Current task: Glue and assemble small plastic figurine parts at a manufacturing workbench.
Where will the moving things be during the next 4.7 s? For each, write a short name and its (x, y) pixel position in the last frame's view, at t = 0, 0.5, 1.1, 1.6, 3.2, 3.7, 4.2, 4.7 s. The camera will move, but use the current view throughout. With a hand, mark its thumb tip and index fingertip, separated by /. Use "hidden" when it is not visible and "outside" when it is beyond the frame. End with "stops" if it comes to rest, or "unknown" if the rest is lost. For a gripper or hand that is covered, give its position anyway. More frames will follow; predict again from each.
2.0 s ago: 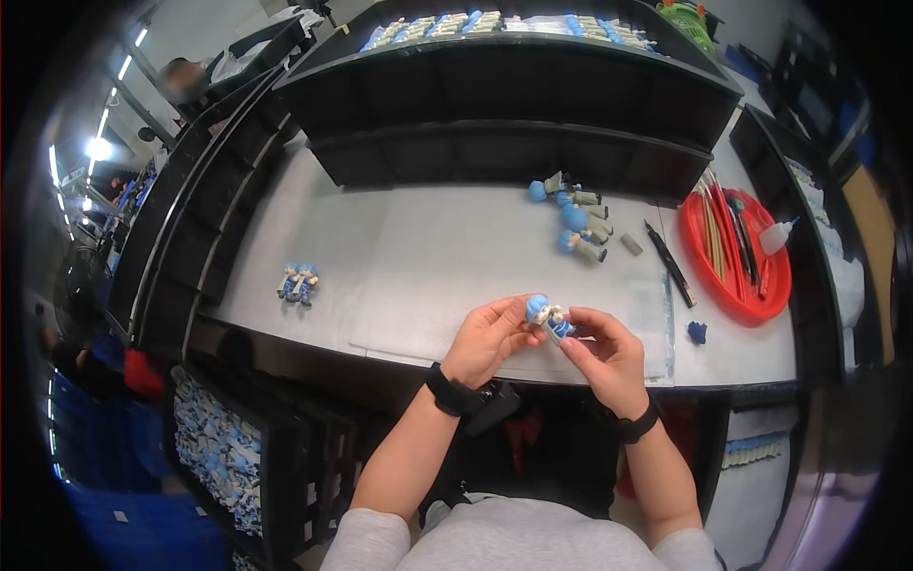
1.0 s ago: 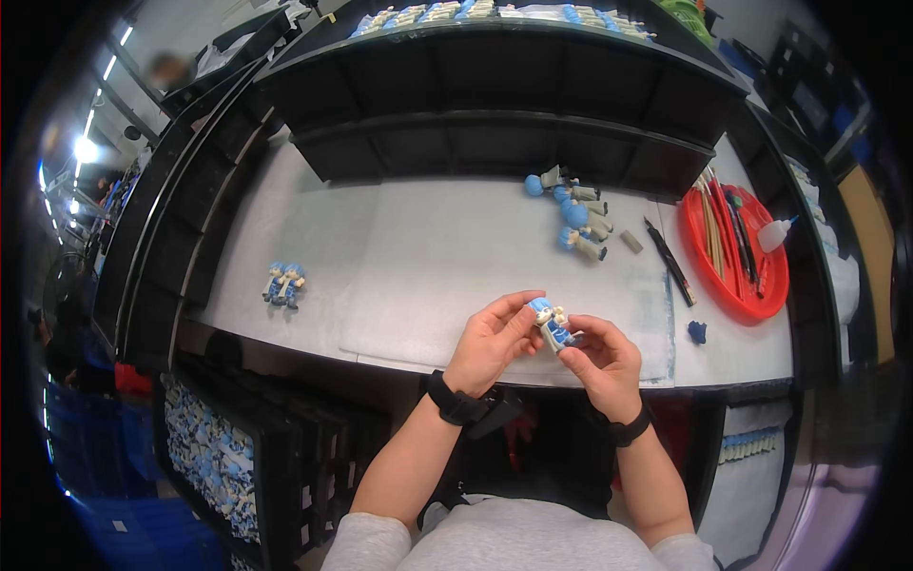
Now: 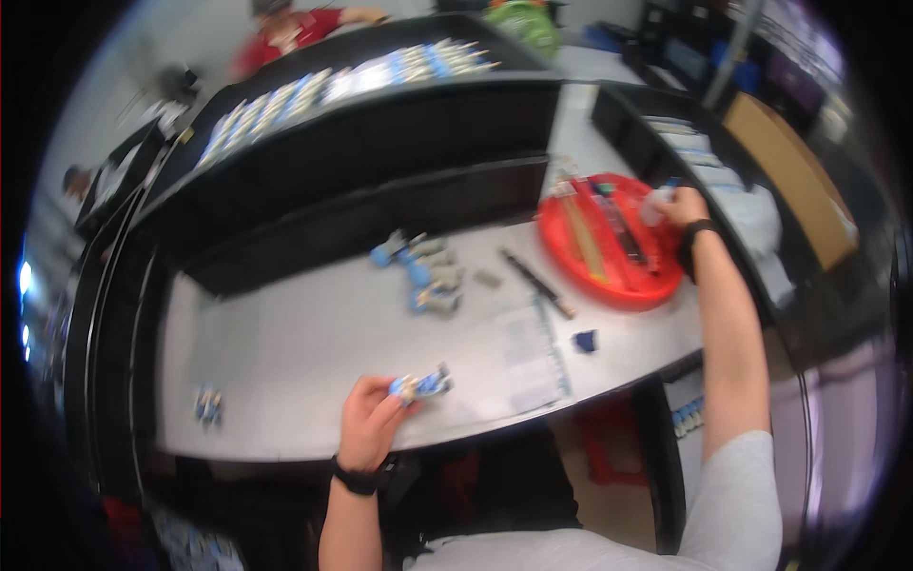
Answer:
blue-haired figurine: (421, 385) (433, 377) stops
white glue bottle with blue nozzle: (658, 204) (664, 233) (488, 411) stops
left hand: (396, 396)/(395, 382) (408, 390)/(415, 360) (424, 399)/(417, 369) stops
right hand: (656, 205)/(669, 203) (669, 232)/(667, 222) (491, 431)/(483, 401) (492, 426)/(491, 401) stops

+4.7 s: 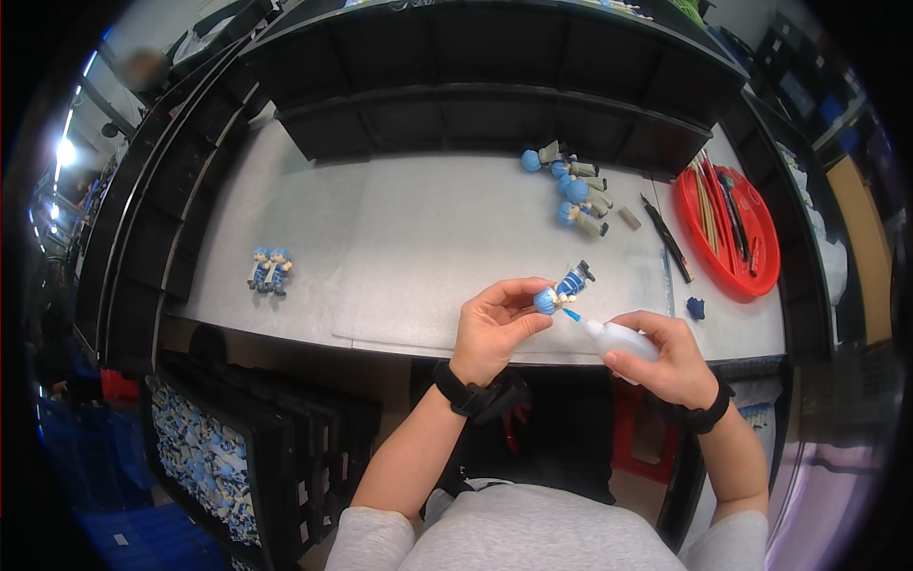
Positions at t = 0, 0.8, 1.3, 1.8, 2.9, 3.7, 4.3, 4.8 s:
blue-haired figurine: (564, 290) (563, 287) (565, 287) (561, 280) (536, 291) (539, 290) (560, 286) (565, 282)
white glue bottle with blue nozzle: (621, 341) (622, 320) (620, 318) (625, 320) (781, 224) (769, 213) stops
red-handled paintbrush: (725, 211) (725, 211) (725, 211) (725, 211) (725, 211) (713, 205) (752, 253) (589, 361)
left hand: (549, 322)/(546, 284) (549, 318)/(546, 283) (541, 306)/(544, 283) (532, 291)/(542, 276) (513, 297)/(516, 275) (517, 300)/(517, 276) (541, 292)/(539, 271) (547, 290)/(542, 270)
right hand: (612, 358)/(613, 337) (627, 339)/(627, 313) (629, 336)/(627, 310) (627, 340)/(624, 316) (774, 225)/(782, 223) (706, 194)/(708, 184) (738, 250)/(728, 225) (581, 366)/(580, 349)

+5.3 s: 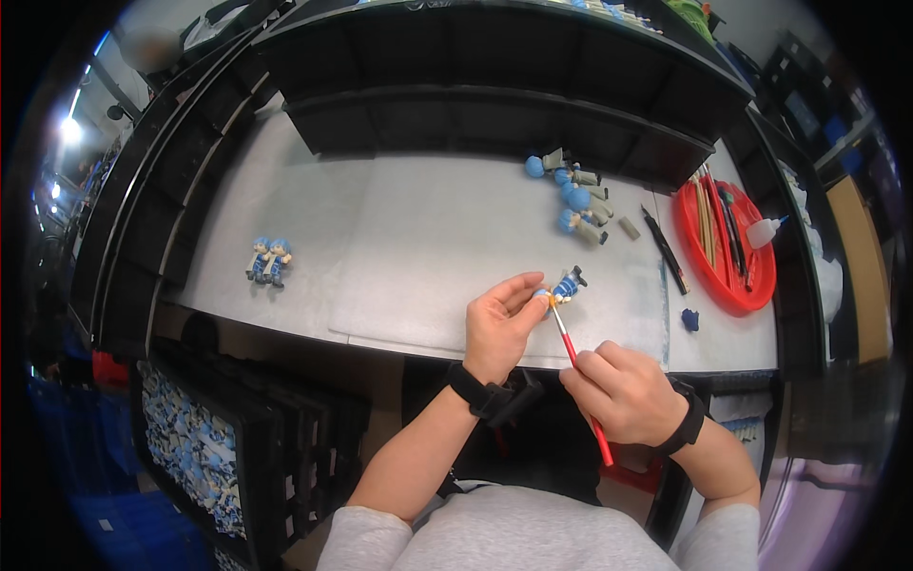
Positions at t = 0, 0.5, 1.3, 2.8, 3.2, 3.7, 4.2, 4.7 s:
blue-haired figurine: (564, 288) (555, 293) (559, 299) (547, 309) stops
red-handled paintbrush: (579, 375) (784, 261) (720, 228) stops
left hand: (544, 294)/(540, 274) (539, 299)/(534, 278) (538, 300)/(536, 279) (523, 287)/(534, 279) stops
right hand: (585, 391)/(582, 378) (779, 271)/(781, 246) (732, 220)/(721, 187) (536, 342)/(565, 317) (538, 348)/(563, 321) stops

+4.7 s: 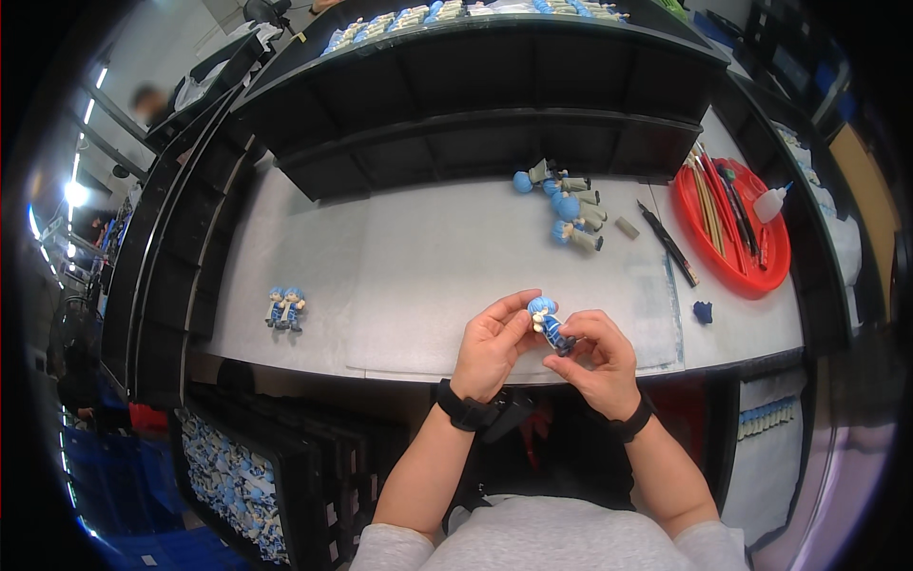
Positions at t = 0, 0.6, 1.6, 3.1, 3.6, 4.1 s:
left hand: (524, 311)/(538, 293) (522, 308)/(535, 293) (483, 317)/(488, 293) (452, 301)/(448, 276) (452, 303)/(445, 277) (422, 291)/(423, 272)
right hand: (550, 363)/(562, 329) (550, 359)/(565, 323) (568, 347)/(560, 326) (750, 432)/(745, 424) (740, 440)/(737, 429) (763, 423)/(767, 414)

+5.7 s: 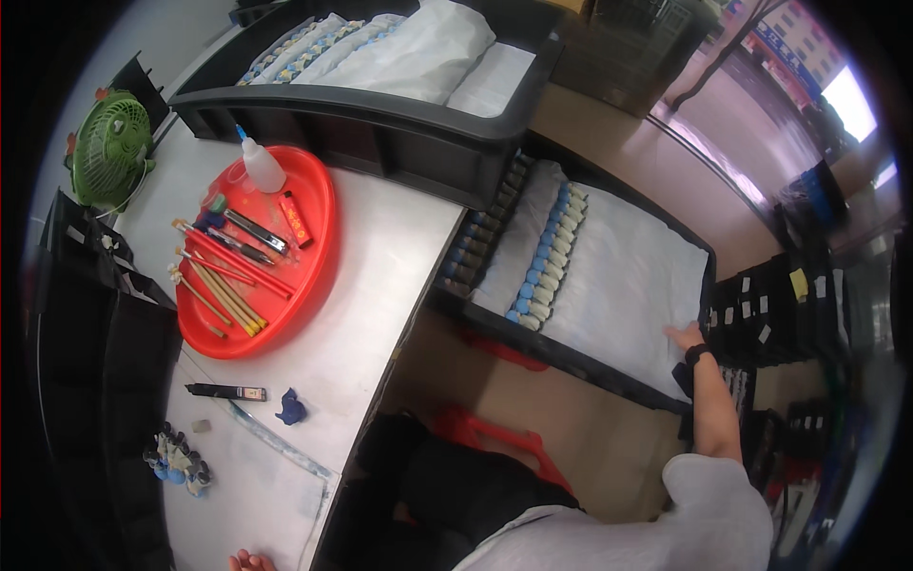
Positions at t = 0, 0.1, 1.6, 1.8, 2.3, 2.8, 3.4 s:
white liner sheet: (628, 285) (626, 286) (534, 218) (630, 241) (608, 292) stops
blue-haired figurine: hidden hidden hidden hidden (630, 209) (579, 197) (579, 187)
left hand: outside/(233, 555) outside/(233, 557) (448, 413)/(445, 390) (388, 495)/(388, 477) (299, 478)/(275, 465) (307, 470)/(294, 456) (307, 472)/(298, 457)
right hand: (667, 332)/(695, 323) (664, 335)/(694, 326) (552, 199)/(543, 191) (682, 272)/(670, 248) (626, 212)/(622, 198) (578, 209)/(580, 197) (580, 202)/(582, 190)

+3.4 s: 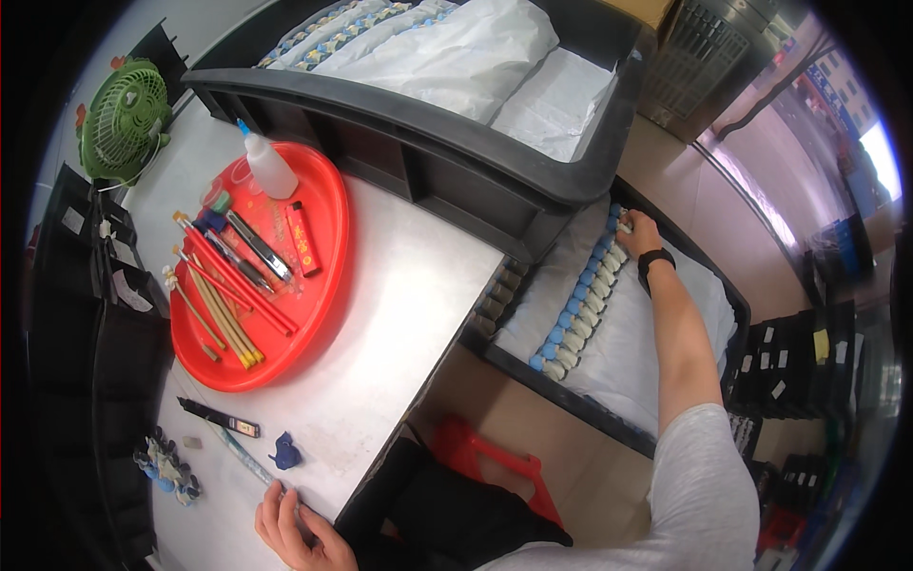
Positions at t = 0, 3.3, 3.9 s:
right hand: (620, 234)/(623, 221) (634, 243)/(622, 232) (611, 280)/(611, 268)

